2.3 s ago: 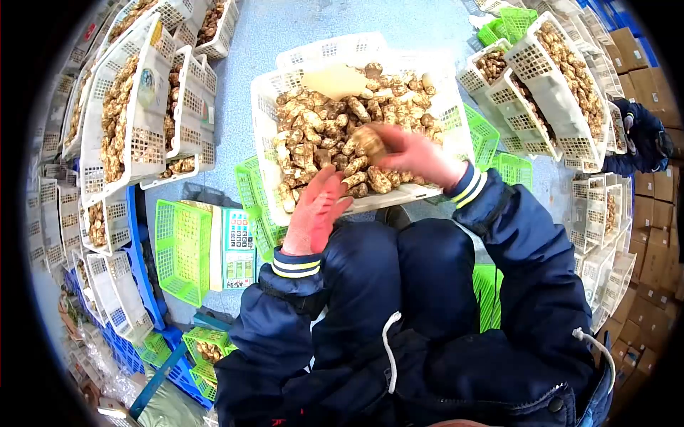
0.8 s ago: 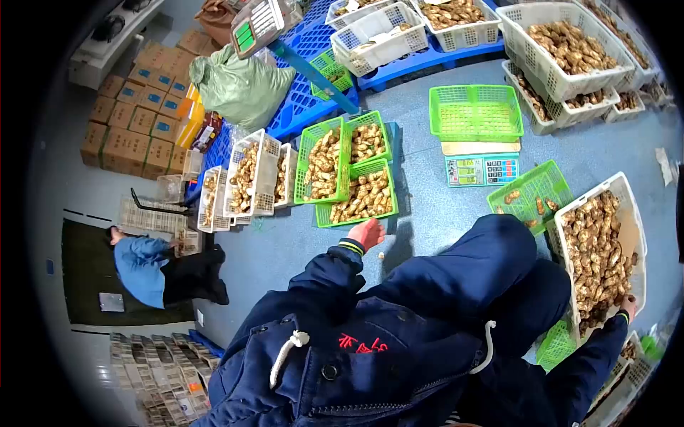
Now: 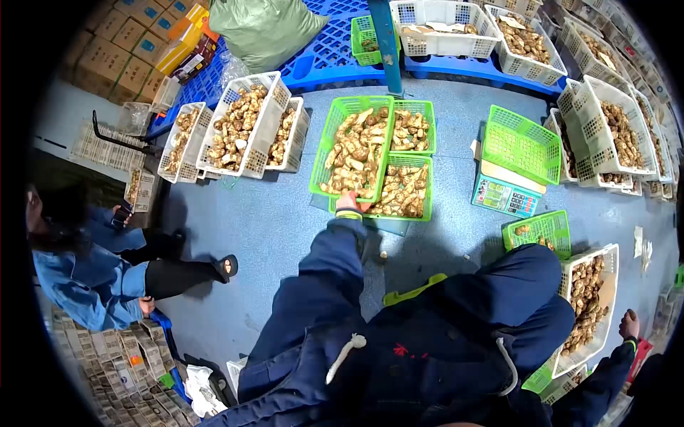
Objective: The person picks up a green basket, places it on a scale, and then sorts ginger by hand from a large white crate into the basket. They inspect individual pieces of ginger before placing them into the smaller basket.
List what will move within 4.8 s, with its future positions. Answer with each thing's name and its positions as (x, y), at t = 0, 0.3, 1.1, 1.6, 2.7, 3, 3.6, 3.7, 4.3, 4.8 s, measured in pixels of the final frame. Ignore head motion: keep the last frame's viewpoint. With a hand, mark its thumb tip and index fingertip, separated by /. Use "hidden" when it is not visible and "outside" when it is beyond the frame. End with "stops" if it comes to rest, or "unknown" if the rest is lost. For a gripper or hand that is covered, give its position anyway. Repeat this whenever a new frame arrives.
green basket filled with ginger: (354, 148) (326, 169) (338, 176) (371, 177) (371, 174) (371, 174) (371, 174) (371, 174) (371, 174) hidden
left hand: (369, 197)/(355, 193) (338, 213)/(339, 212) (351, 234)/(344, 227) (390, 227)/(399, 236) (575, 269)/(572, 273) (584, 284)/(585, 286) (586, 297)/(584, 289) (584, 301)/(581, 304) (590, 278)/(586, 277) (596, 296)/(588, 298)
right hand: (627, 308)/(628, 304) (628, 282)/(628, 277) (629, 294)/(630, 289) (600, 344)/(599, 343) (573, 342)/(579, 337) (600, 342)/(605, 335) (600, 381)/(598, 383) (600, 385)/(598, 388) (584, 381)/(582, 381) (575, 340)/(581, 338)

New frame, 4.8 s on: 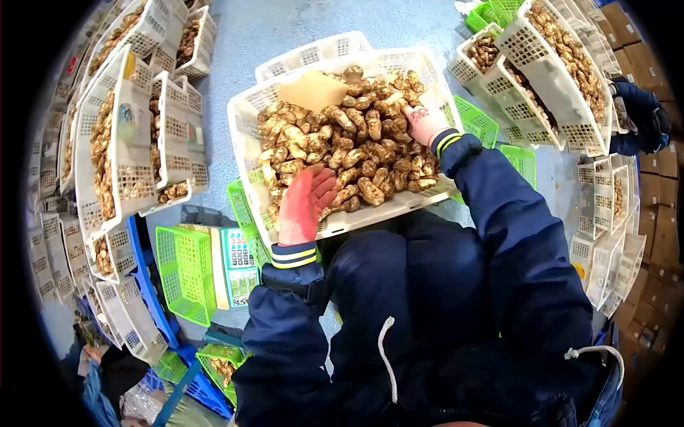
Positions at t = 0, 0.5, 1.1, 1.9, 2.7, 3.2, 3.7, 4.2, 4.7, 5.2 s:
brown ginger piece: hidden hidden hidden (337, 204) (326, 214) (311, 193) hidden hidden hidden hidden
pale-tipped ginger piece: hidden hidden hidden hidden hidden hidden hidden (325, 224) (275, 293) hidden
left hand: (308, 172)/(321, 168) (337, 185)/(345, 183) (319, 193)/(322, 181) (320, 190)/(335, 180) (312, 197)/(331, 193) (293, 202)/(300, 186) (308, 208)/(325, 194) (315, 209)/(323, 192) (258, 287)/(263, 282) (235, 261)/(247, 240)
right hand: (413, 123)/(410, 106) (394, 93)/(390, 72) (389, 110)/(402, 89) (415, 85)/(404, 72) (420, 105)/(419, 103) (416, 130)/(414, 123) (392, 128)/(389, 126) (388, 122)/(381, 110) (384, 151)/(388, 143) (406, 155)/(403, 146)

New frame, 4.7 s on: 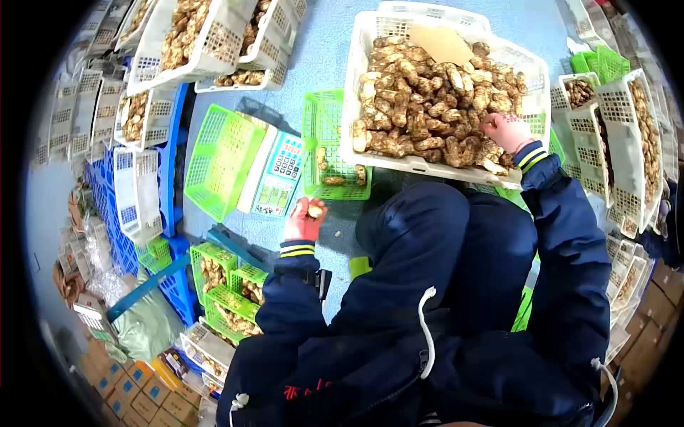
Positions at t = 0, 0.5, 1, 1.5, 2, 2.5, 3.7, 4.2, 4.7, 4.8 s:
stubby tan ginger piece: hidden hidden hidden hidden hidden (449, 130) (464, 137) (370, 149) hidden hidden
left hand: (300, 197)/(306, 195) (322, 147)/(338, 135) (416, 137)/(428, 134) (404, 130)/(416, 129) (424, 136)/(435, 135) (459, 131)/(463, 133) (437, 124)/(454, 119) (348, 130)/(366, 127) (291, 146)/(292, 137) (306, 139)/(315, 127)
right hand: (484, 123)/(488, 119) (500, 136)/(497, 128) (510, 107)/(510, 98) (512, 109)/(508, 102) (498, 143)/(501, 132) (498, 138)/(503, 130) (493, 153)/(482, 121) (494, 146)/(493, 143) (506, 137)/(499, 128) (496, 154)/(489, 151)

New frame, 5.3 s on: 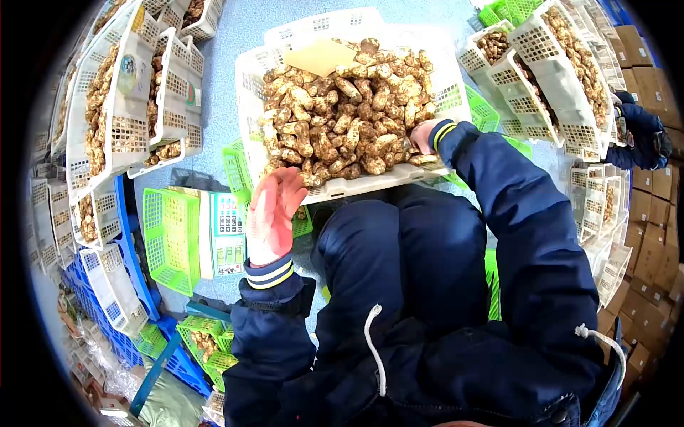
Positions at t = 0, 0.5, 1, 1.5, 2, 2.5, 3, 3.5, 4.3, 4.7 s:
mottled ginger piece: hidden hidden hidden hidden hidden hidden hidden hidden (381, 155) (315, 186)
left hand: (266, 183)/(281, 168) (271, 178)/(288, 166) (288, 170)/(307, 159) (312, 182)/(320, 161) (233, 210)/(232, 204) (248, 191)/(258, 178) (333, 160)/(349, 156) (309, 158)/(329, 150) (348, 174)/(356, 143) (316, 174)/(318, 156)
right hand: (428, 145)/(415, 140) (427, 154)/(415, 142) (420, 132)/(413, 130) (403, 135)/(394, 119) (428, 85)/(422, 83) (423, 149)/(419, 141) (409, 127)/(414, 121) (412, 132)/(415, 134) (402, 151)/(396, 159) (432, 110)/(434, 116)

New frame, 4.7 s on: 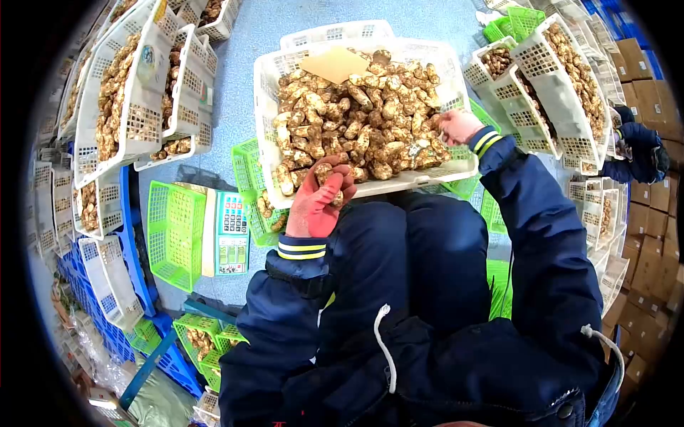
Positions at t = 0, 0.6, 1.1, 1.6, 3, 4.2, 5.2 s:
mottled ginger piece: (329, 184) (345, 187) hidden hidden hidden hidden hidden
long pale ginger piece: hidden hidden (442, 137) (247, 217) hidden hidden hidden
thick tan ginger piece: hidden hidden hidden hidden (342, 156) (245, 220) hidden
left hand: (331, 173)/(333, 156) (336, 167)/(343, 154) (387, 168)/(403, 159) (247, 221)/(254, 210) (332, 155)/(348, 145) (253, 212)/(223, 203) (313, 188)/(312, 166)
right hand: (438, 120)/(439, 126) (431, 146)/(438, 139) (454, 155)/(437, 119) (466, 78)/(452, 73) (422, 116)/(414, 112) (396, 124)/(382, 112) (431, 101)/(430, 92)

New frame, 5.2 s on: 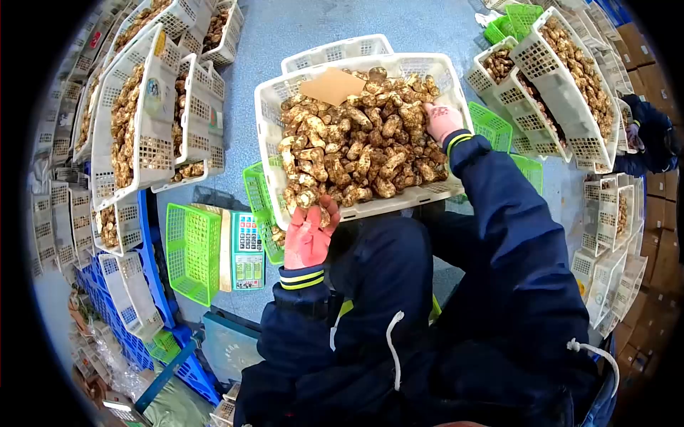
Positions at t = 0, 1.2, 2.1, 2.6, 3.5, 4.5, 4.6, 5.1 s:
knobby ginger piece: (312, 205) (329, 203) hidden hidden hidden hidden hidden hidden
dark-headed ginger piece: hidden (402, 147) (343, 240) (501, 163) hidden hidden hidden hidden
left hand: (311, 213)/(311, 191) (291, 191)/(329, 172) (327, 311)/(336, 269) (311, 280)/(338, 260) (287, 181)/(299, 172) (303, 177)/(310, 171) (312, 177)/(316, 171) (317, 180)/(321, 173)
right hand: (430, 115)/(430, 105) (408, 154)/(390, 133) (361, 257)/(332, 223) (500, 172)/(497, 147) (421, 123)/(419, 116) (493, 129)/(500, 119) (473, 109)/(468, 93) (425, 137)/(423, 126)

